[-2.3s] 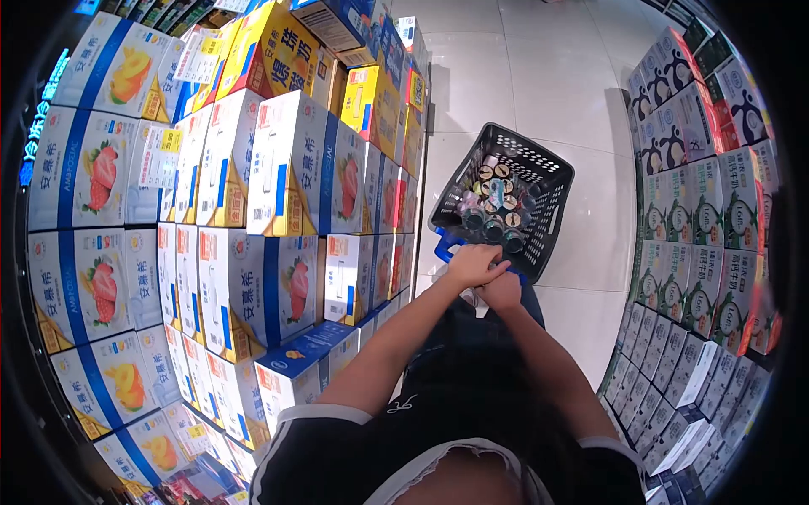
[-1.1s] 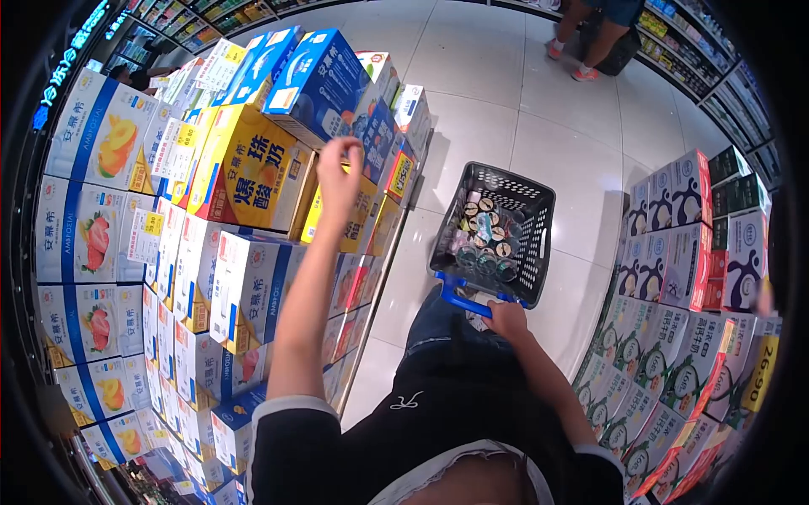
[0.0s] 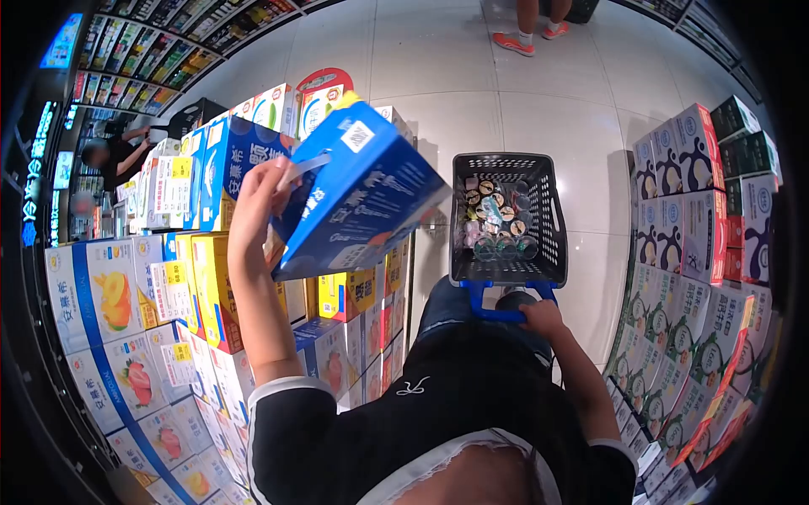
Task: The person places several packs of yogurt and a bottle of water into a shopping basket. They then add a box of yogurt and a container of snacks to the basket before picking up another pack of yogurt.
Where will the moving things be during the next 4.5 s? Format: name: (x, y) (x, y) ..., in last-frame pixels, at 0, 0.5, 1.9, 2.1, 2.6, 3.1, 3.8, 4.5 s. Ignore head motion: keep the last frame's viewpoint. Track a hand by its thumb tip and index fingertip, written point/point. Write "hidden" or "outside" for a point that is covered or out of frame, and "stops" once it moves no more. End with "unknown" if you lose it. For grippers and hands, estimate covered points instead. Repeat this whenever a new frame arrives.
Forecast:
black shopping basket with blue handle: (507, 222) (515, 243) (500, 200) (506, 195) (505, 185) (478, 172) (493, 188) (507, 215)
blue blueberry yogurt box: (355, 192) (513, 208) (497, 145) stops
left hand: (282, 156)/(296, 182) (530, 204)/(516, 212) (533, 297)/(523, 290) (549, 279)/(537, 269) (561, 252)/(542, 249) (581, 189)/(567, 191) (540, 115)/(534, 132) (513, 125)/(522, 145)
right hand: (521, 326)/(524, 314) (524, 325)/(527, 311) (530, 292)/(532, 277) (540, 279)/(537, 263) (557, 250)/(549, 239) (571, 192)/(559, 186) (541, 121)/(532, 129) (515, 130)/(505, 138)

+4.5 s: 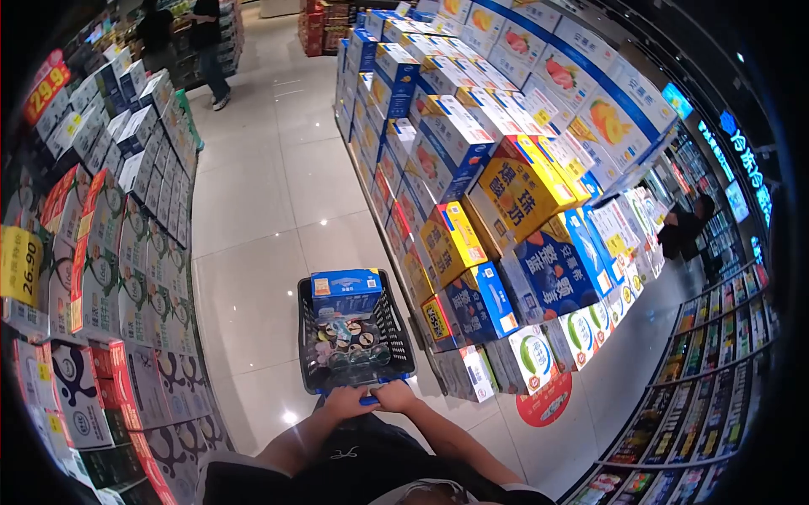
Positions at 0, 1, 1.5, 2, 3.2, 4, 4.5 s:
black shopping basket with blue handle: (354, 332) (325, 256) (322, 226) (315, 196) (287, 117) (292, 84) (296, 69)
left hand: (378, 407)/(362, 397) (363, 313)/(353, 310) (353, 282)/(347, 277) (338, 240)/(330, 241) (294, 132)/(287, 136) (295, 94)/(288, 100) (303, 77)/(296, 84)
right hand: (374, 407)/(379, 397) (363, 325)/(363, 314) (353, 290)/(350, 283) (336, 252)/(332, 249) (291, 142)/(294, 143) (291, 102)/(296, 105) (297, 81)/(302, 83)

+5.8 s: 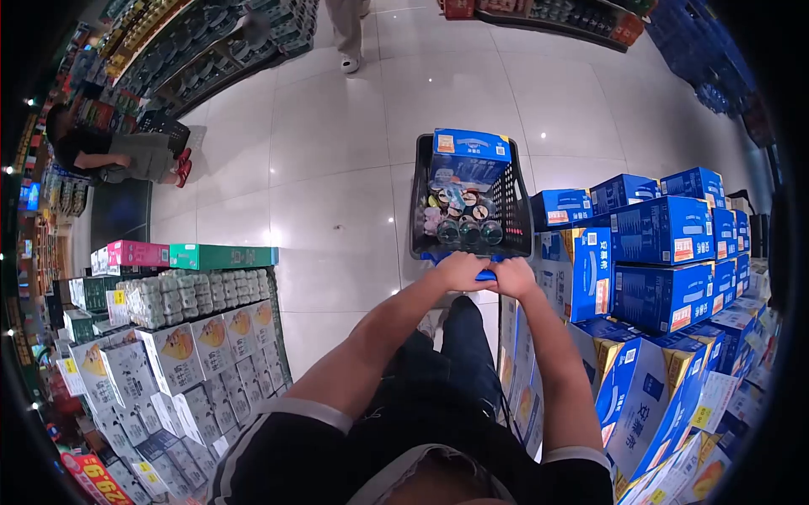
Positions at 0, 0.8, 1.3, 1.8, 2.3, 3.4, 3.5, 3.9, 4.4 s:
black shopping basket with blue handle: (470, 199) (465, 74) (461, 27) (492, 10) (523, 3) (581, 26) (582, 27) (578, 35) (586, 30)
three-pack of clear drink cans with green label: (469, 232) (469, 232) (469, 232) (469, 232) (469, 232) (469, 232) (581, 17) (573, 42) (588, 23)
left hand: (491, 285)/(486, 269) (479, 99)/(470, 95) (459, 30)/(458, 28) outside outside (577, 2)/(572, 4) (571, 14)/(570, 14) (557, 34)/(563, 37) (574, 19)/(580, 20)
right hand: (487, 284)/(490, 270) (477, 112)/(478, 106) (457, 37)/(464, 35) outside/(467, 2) outside outside outside outside outside

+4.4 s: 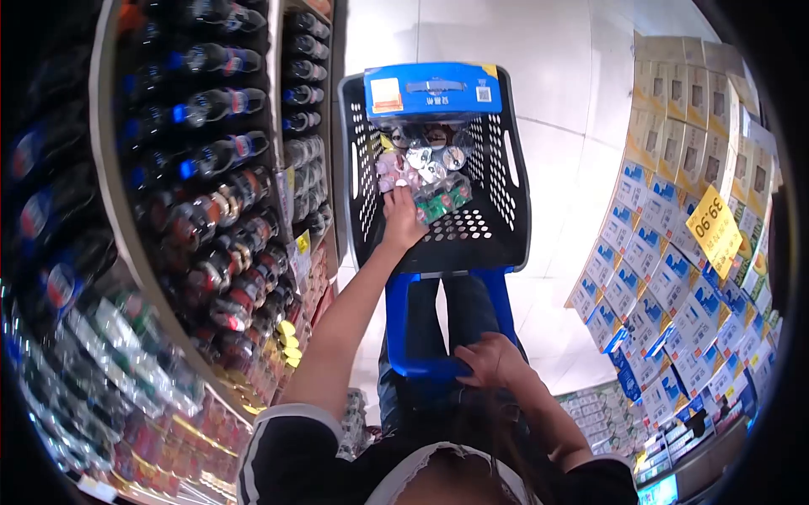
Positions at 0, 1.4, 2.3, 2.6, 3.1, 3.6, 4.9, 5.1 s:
black shopping basket with blue handle: (436, 174) (325, 284) (325, 284) (325, 284) (394, 218) (430, 210) (515, 209) (525, 200)
three-pack of clear drink cans with green label: (441, 198) (170, 460) (105, 398) (102, 413) (102, 411) (102, 411) hidden hidden
left hand: (422, 225)/(409, 189) (220, 478)/(170, 457) (151, 405)/(143, 404) (150, 397)/(144, 401) (151, 482)/(145, 490) (389, 357)/(400, 321) (349, 260)/(378, 232) (367, 259)/(394, 222)
right hand: (459, 375)/(465, 360) (112, 422)/(112, 366) (52, 349)/(55, 315) (69, 396)/(52, 374) (448, 341)/(465, 315) (449, 342)/(467, 325) (380, 311)/(396, 296) (384, 292)/(402, 278)

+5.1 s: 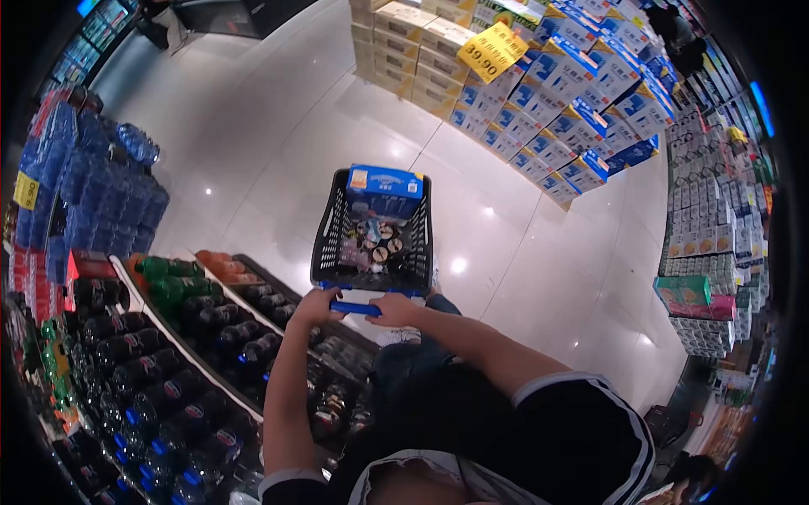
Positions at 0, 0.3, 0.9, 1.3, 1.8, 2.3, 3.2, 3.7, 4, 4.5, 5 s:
black shopping basket with blue handle: (374, 234) (374, 235) (351, 218) (332, 199) (306, 180) (272, 168) (213, 145) (192, 150) (187, 154) (166, 157) (136, 176)
left hand: (344, 316)/(339, 297) (349, 313)/(340, 295) (385, 279)/(370, 276) (376, 246)/(364, 252) (355, 215)/(345, 214) (318, 187)/(310, 190) (235, 146)/(233, 147) (213, 143)/(209, 143) (204, 146)/(203, 145) (186, 138)/(185, 137) (153, 135)/(150, 142)
right hand: (367, 320)/(374, 311) (371, 317)/(378, 307) (402, 269)/(405, 251) (392, 234)/(390, 216) (363, 206)/(357, 190) (325, 178)/(320, 167) (245, 138)/(242, 134) (218, 130)/(215, 128) (209, 130)/(205, 128) (192, 124)/(187, 123) (155, 129)/(152, 129)

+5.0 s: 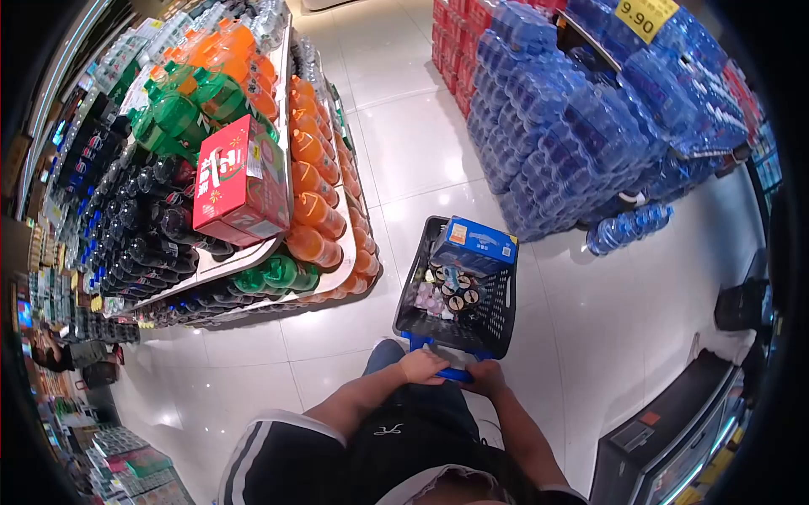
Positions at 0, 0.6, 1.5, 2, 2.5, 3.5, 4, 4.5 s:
black shopping basket with blue handle: (458, 290) (443, 172) (417, 57) (393, 22) (377, 8) (324, 1) (306, 4) (295, 14)
left hand: (441, 382)/(445, 367) (468, 244)/(464, 233) (436, 84)/(431, 78) (412, 34)/(407, 33) (394, 13)/(393, 13) outside outside outside
right hand: (459, 384)/(472, 377) (486, 243)/(494, 232) (450, 87)/(453, 79) (422, 36)/(424, 31) (402, 14)/(403, 11) outside outside (310, 6)/(312, 8)

